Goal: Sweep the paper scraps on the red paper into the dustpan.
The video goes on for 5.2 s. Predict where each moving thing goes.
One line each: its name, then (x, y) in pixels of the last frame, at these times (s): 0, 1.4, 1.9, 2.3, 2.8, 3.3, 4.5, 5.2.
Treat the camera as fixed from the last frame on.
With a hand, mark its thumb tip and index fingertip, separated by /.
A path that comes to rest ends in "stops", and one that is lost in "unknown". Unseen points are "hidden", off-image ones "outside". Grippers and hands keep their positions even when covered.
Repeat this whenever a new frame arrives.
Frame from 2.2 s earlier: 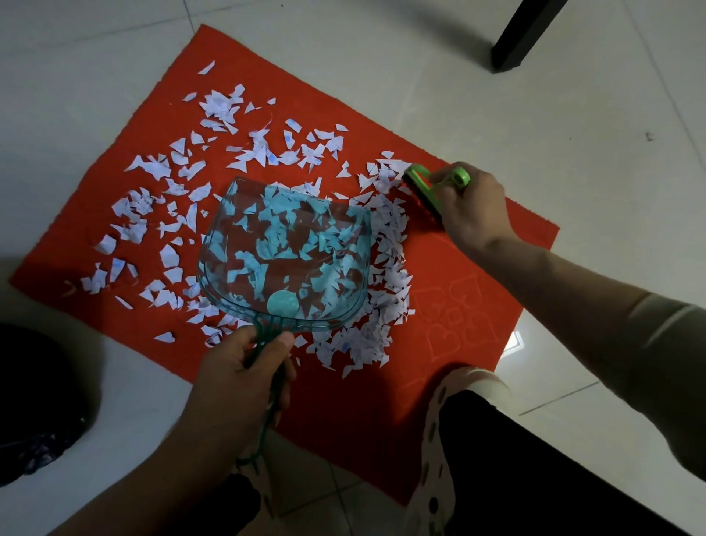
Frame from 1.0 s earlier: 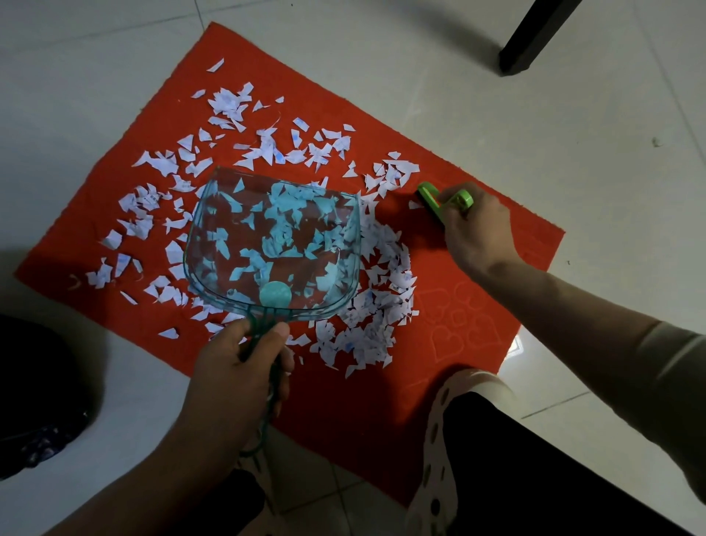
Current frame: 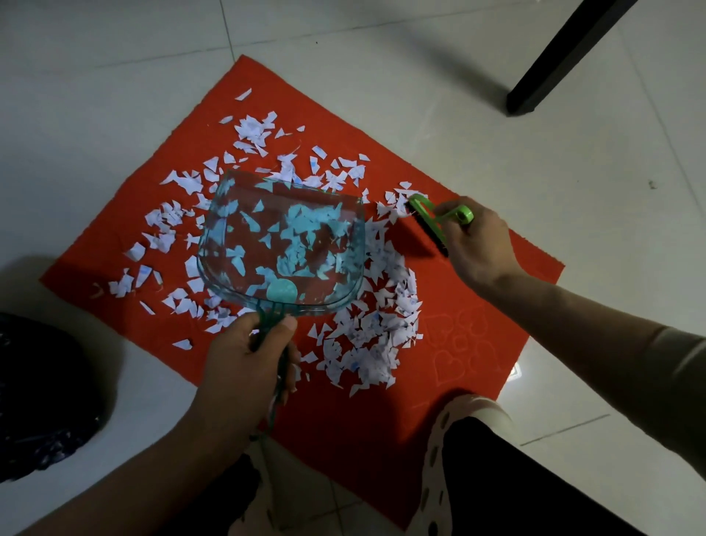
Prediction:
translucent teal dustpan: (281, 248) (265, 260) (260, 263) (259, 263) (253, 263) (243, 262) (226, 238) (227, 245)
small green hand brush: (436, 221) (400, 206) (398, 204) (368, 212) (377, 209) (372, 206) (356, 180) (361, 174)
left hand: (289, 317)/(295, 343) (273, 327)/(283, 344) (271, 329)/(281, 351) (268, 329)/(279, 347) (264, 328)/(275, 352) (258, 325)/(271, 352) (244, 299)/(254, 316) (246, 304)/(257, 326)
right hand: (449, 212)/(436, 209) (411, 200)/(402, 197) (412, 200)/(400, 194) (380, 207)/(368, 204) (389, 207)/(376, 197) (383, 208)/(371, 198) (374, 176)/(355, 175) (376, 175)/(359, 168)

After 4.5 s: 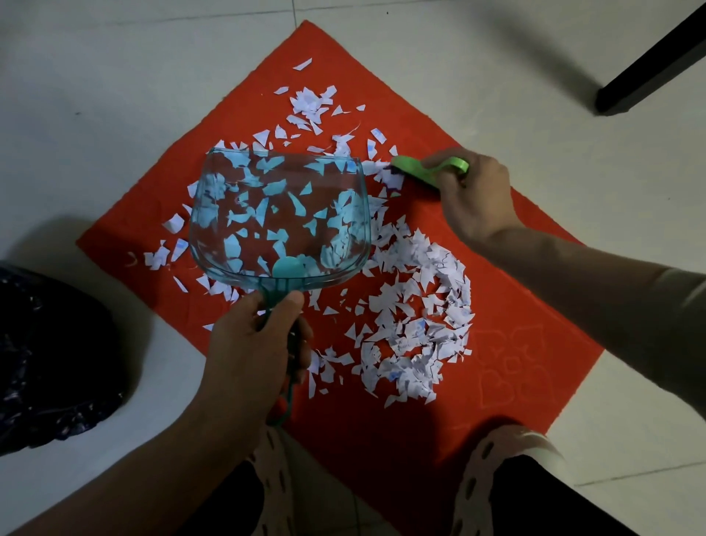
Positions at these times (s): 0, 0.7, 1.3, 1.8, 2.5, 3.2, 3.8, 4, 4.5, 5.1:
translucent teal dustpan: (281, 222) (282, 231) (282, 233) (293, 235) (261, 265) (224, 295) (206, 306) (208, 306) (206, 305) (196, 306)
small green hand brush: (425, 171) (431, 165) (417, 204) (434, 217) (434, 236) (342, 392) (335, 381) (333, 394) (348, 369) (358, 336)
white paper scraps: (406, 294) (407, 295) (406, 297) (408, 298) (408, 306) (390, 291) (379, 289) (385, 281) stops
left hand: (294, 294)/(302, 314) (296, 300)/(306, 327) (294, 303)/(305, 327) (305, 307)/(315, 332) (277, 339)/(288, 368) (242, 360)/(254, 383) (226, 370)/(239, 393) (228, 371)/(242, 395) (226, 369)/(238, 391) (217, 370)/(232, 384)
right hand: (449, 168)/(425, 165) (449, 168)/(429, 157) (434, 198)/(416, 193) (452, 213)/(435, 206) (459, 223)/(436, 225) (363, 382)/(339, 379) (347, 372)/(334, 367) (345, 380)/(329, 380) (357, 356)/(343, 355) (369, 322)/(355, 323)

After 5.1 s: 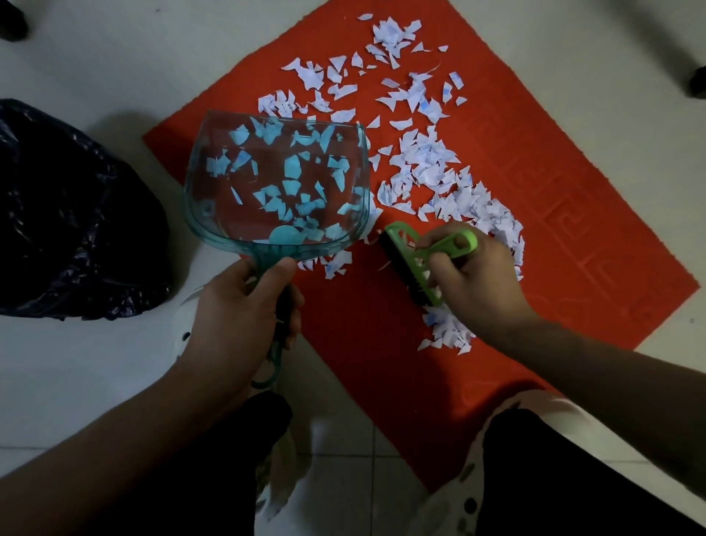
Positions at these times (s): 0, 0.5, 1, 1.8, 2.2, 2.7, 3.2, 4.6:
translucent teal dustpan: (278, 188) (272, 186) (265, 186) (251, 186) (246, 186) (240, 186) (223, 184) (210, 183)
small green hand brush: (419, 260) (410, 264) (389, 276) (362, 279) (360, 277) (375, 258) (333, 289) (342, 266)
left hand: (287, 256)/(297, 276) (284, 253)/(295, 273) (278, 254)/(285, 276) (267, 251)/(275, 281) (264, 252)/(271, 279) (259, 252)/(267, 276) (246, 247)/(257, 272) (233, 246)/(249, 269)
right hand: (434, 247)/(419, 246) (425, 256)/(408, 251) (402, 263)/(388, 261) (375, 264)/(363, 261) (369, 262)/(359, 262) (388, 245)/(375, 242) (342, 275)/(332, 275) (350, 250)/(341, 252)

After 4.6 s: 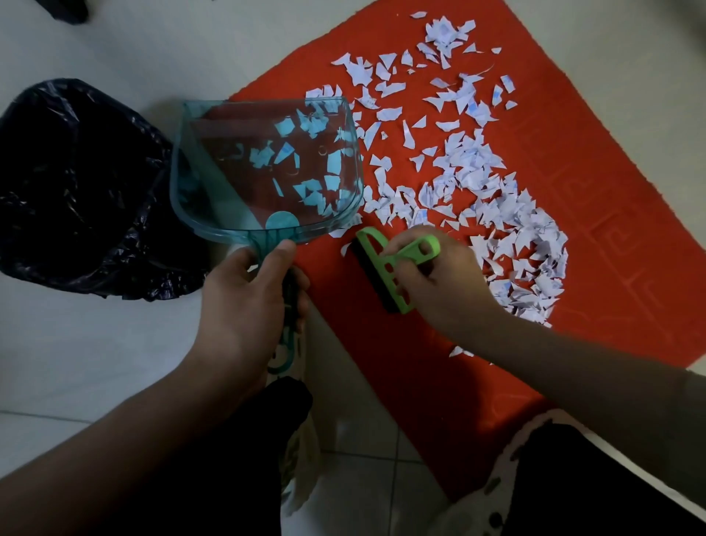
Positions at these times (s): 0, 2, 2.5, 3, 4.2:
translucent teal dustpan: (268, 174) (254, 163) (256, 138) (252, 130) (269, 153)
small green hand brush: (387, 266) hidden (322, 251) (321, 255) (397, 214)
white paper scraps: (501, 213) hidden (484, 204) (482, 204) (495, 197)
left hand: (286, 238)/(296, 262) (270, 228)/(286, 248) (251, 201)/(275, 231) (241, 194)/(274, 235) (257, 217)/(283, 266)

